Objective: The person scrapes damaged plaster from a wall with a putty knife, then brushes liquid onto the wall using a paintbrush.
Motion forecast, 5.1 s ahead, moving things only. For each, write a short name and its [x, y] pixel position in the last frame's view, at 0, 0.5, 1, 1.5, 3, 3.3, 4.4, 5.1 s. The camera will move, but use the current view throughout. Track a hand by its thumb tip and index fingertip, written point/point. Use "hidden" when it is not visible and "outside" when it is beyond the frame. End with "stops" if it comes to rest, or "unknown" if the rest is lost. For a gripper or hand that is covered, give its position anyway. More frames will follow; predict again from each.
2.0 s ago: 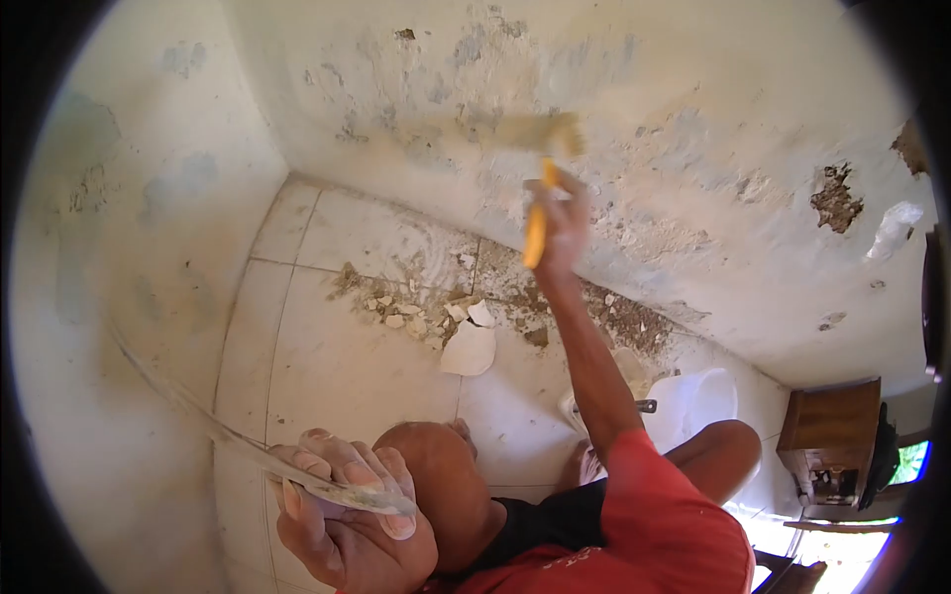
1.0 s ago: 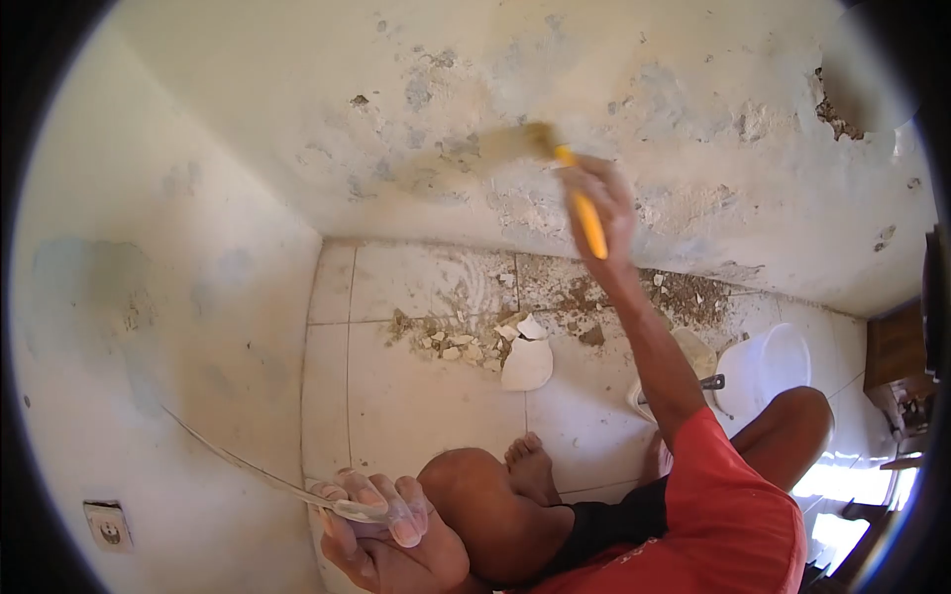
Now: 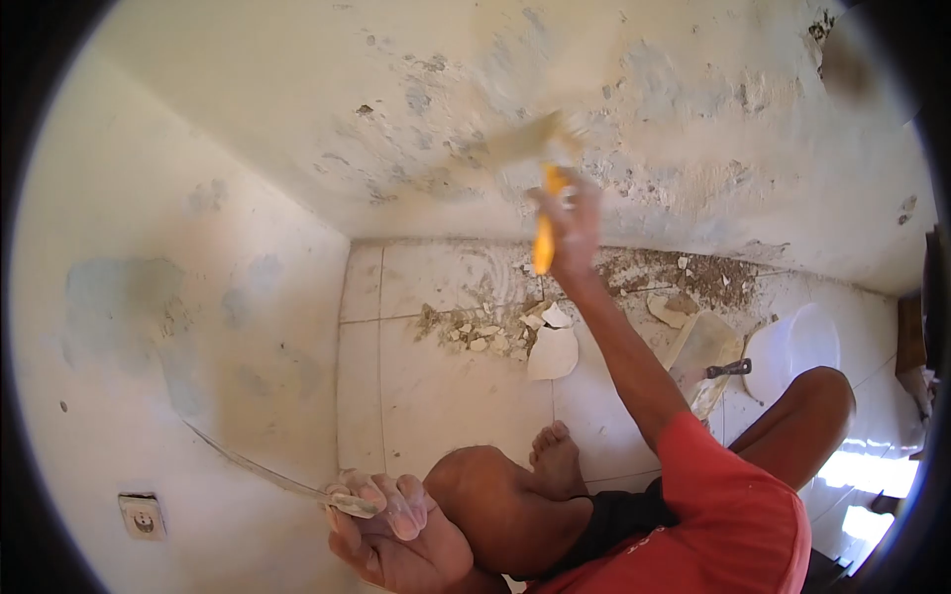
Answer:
yellow-handled paintbrush: [553, 184] [613, 200] [533, 237] [561, 225] [613, 272] [542, 295] [545, 256] [642, 270]
left hand: [325, 516]/[350, 500] [327, 512]/[348, 491] [335, 512]/[367, 498] [342, 523]/[377, 512] [326, 519]/[334, 493] [324, 514]/[331, 486] [335, 527]/[337, 500] [349, 537]/[355, 511]
right hand: [541, 208]/[536, 196] [598, 219]/[593, 205] [548, 246]/[534, 234] [558, 241]/[546, 228] [606, 275]/[611, 266] [557, 296]/[546, 290] [542, 259]/[535, 265] [631, 278]/[626, 282]

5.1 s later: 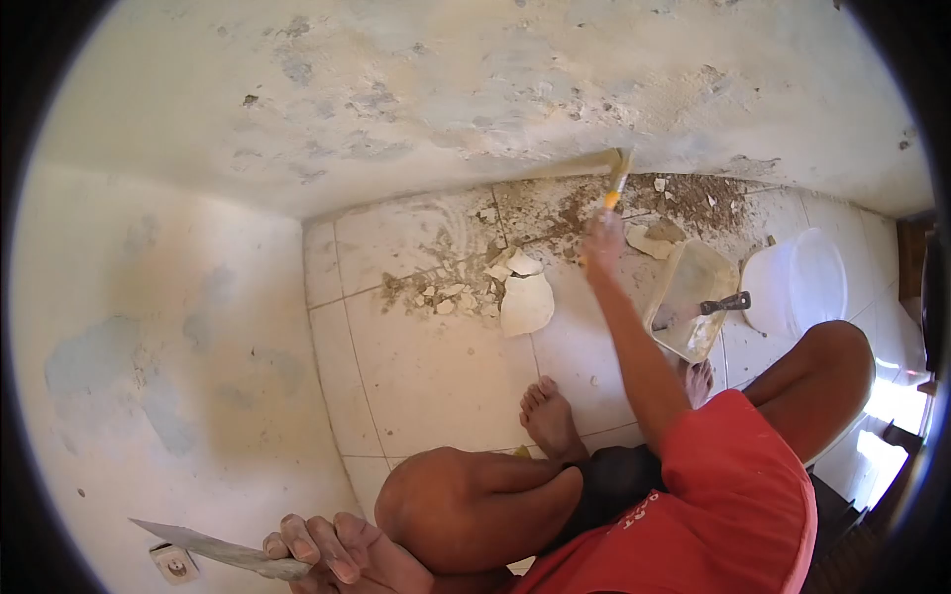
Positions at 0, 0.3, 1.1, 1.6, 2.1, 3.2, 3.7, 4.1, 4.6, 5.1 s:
yellow-handled paintbrush: [611, 200] [483, 209] [863, 247] [792, 304] [787, 319] hidden hidden hidden [88, 381] [110, 358]
wide metal scraper blade: [220, 551] [226, 544] [238, 436] [227, 466] [222, 408] [281, 411] [259, 462] [244, 499] [231, 540] [230, 550]
left hand: [291, 581]/[286, 559] [294, 581]/[288, 549] [287, 469]/[299, 459] [281, 514]/[288, 475] [252, 489]/[260, 459] [277, 434]/[292, 436] unknown
right hand: [599, 212]/[594, 217] [491, 230]/[487, 225] [880, 278]/[885, 254] [801, 305]/[800, 302] [788, 326]/[783, 319] [756, 371]/[751, 360] unknown

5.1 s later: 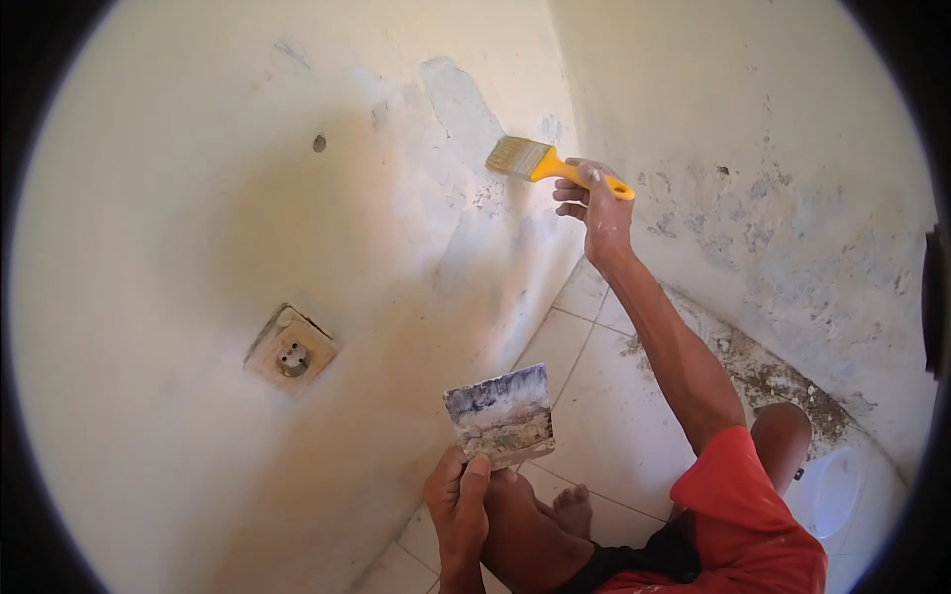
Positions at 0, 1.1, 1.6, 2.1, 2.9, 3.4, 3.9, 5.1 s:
yellow-handled paintbrush: [553, 166] [510, 83] [541, 149] [545, 220] [482, 290] [543, 215] [510, 270] [527, 305]
wide metal scraper blade: [502, 417] [491, 413] [488, 412] [484, 417] [407, 442] [413, 444] [420, 445] [421, 457]
left hand: [478, 461]/[489, 460] [474, 453]/[484, 459] [468, 454]/[481, 455] [470, 457]/[484, 450] [410, 486]/[415, 467] [420, 486]/[423, 464] [424, 488]/[427, 468] [429, 502]/[429, 479]
right hand: [581, 161]/[565, 159] [530, 99]/[516, 88] [548, 151]/[543, 149] [568, 212]/[553, 208] [507, 317]/[503, 295] [553, 246]/[545, 228] [525, 293]/[514, 279] [551, 311]/[544, 296]

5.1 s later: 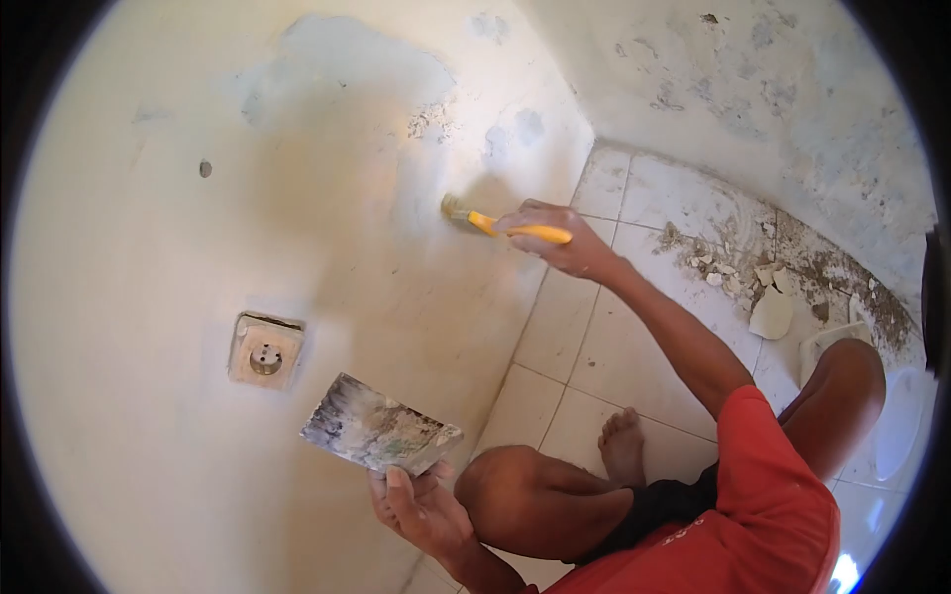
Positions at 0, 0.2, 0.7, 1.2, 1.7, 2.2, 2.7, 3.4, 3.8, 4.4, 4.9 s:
yellow-handled paintbrush: [493, 224] [540, 144] [511, 168] [542, 132] [551, 159] [563, 197] hidden hidden hidden hidden [777, 257]
wide metal scraper blade: [377, 428] [383, 428] [391, 420] [377, 419] [382, 418] [393, 395] [378, 377] [400, 349] [410, 341] [387, 355] [418, 455]
translucent plastic bucket: [896, 429] [896, 429] [896, 429] [896, 429] [896, 429] [896, 429] [896, 429] [900, 427] [904, 428] [894, 337] [678, 256]
left hand: [387, 476]/[395, 449] [389, 477]/[394, 447] [397, 466]/[402, 437] [385, 465]/[389, 436] [389, 469]/[395, 439] [392, 445]/[398, 419] [387, 433]/[396, 407] [403, 403]/[435, 397] [410, 395]/[445, 395] [396, 419]/[408, 390] [381, 473]/[399, 455]
right hand: [522, 223]/[512, 208] [558, 153]/[547, 147] [529, 185]/[523, 167] [558, 132]/[548, 128] [556, 159]/[550, 154] [584, 201]/[571, 192] [911, 360]/[913, 359] unknown

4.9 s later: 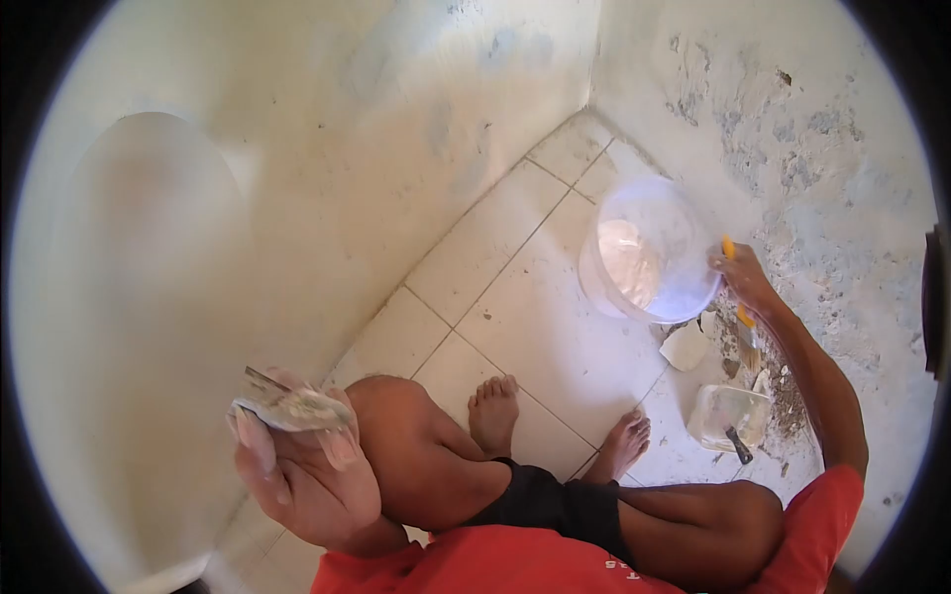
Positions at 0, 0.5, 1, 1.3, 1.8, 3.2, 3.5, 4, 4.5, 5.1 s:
yellow-handled paintbrush: [741, 304] [756, 239] [626, 255] [640, 269] [665, 248] outside outside hidden outside [477, 131]
wide metal scraper blade: [294, 405] [166, 375] [267, 434] [203, 376] [209, 367] [204, 357] [211, 340] [206, 363] [192, 402] [170, 414]
left hand: [232, 424]/[263, 402] [242, 428]/[243, 390] [222, 451]/[232, 422] [218, 441]/[234, 419] [221, 435]/[234, 408] [220, 446]/[229, 407] [224, 427]/[233, 396] [224, 435]/[234, 404] [223, 445]/[230, 411] [234, 476]/[245, 443]
right hand: [716, 259]/[717, 267] [742, 200]/[737, 202] [622, 264]/[627, 260] [636, 255]/[636, 256] [679, 234]/[675, 245] outside outside unknown

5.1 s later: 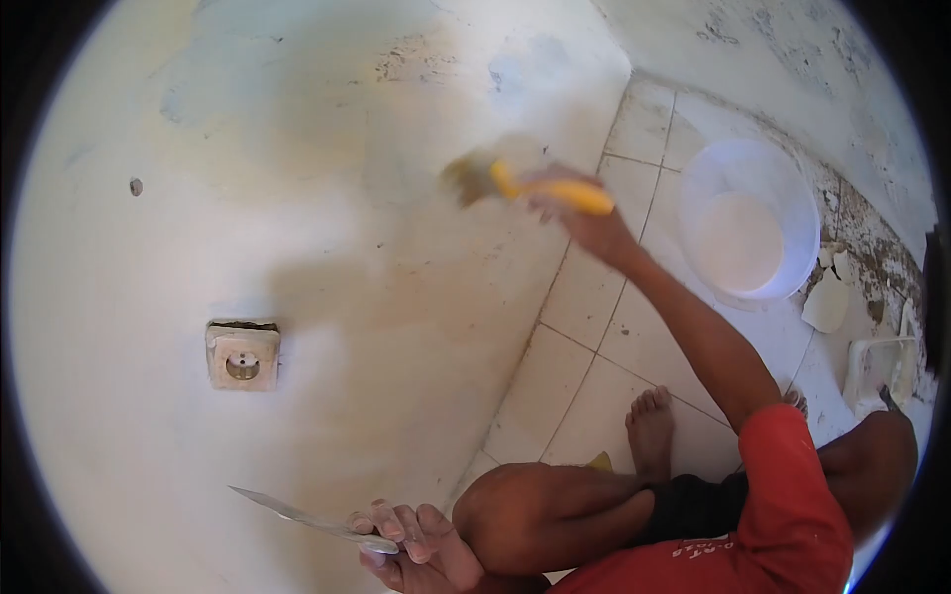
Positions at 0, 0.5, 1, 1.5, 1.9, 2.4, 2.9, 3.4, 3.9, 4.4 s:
yellow-handled paintbrush: [517, 184] [497, 282] [505, 282] [528, 279] [735, 206] [747, 216] [747, 254] [649, 242] [577, 262] [596, 218]
wide metal scraper blade: [312, 520] [320, 506] [321, 523] [313, 516] [312, 506] [309, 513] [312, 501] [315, 494] stops
left hand: [364, 551]/[368, 532] [380, 537]/[375, 508] [380, 547]/[373, 523] [372, 551]/[371, 526] [367, 533]/[361, 512] [363, 532]/[353, 513] [364, 532]/[358, 507] [374, 522]/[363, 497] [390, 545]/[369, 514] [392, 537]/[375, 510]
right hand: [542, 201]/[529, 186] [522, 292]/[506, 272] [529, 295]/[511, 281] [553, 284]/[538, 265] [735, 215]/[746, 211] [746, 212]/[750, 205] [782, 272]/[751, 259] [656, 291]/[659, 250] [589, 288]/[587, 261] [588, 243]/[583, 228]

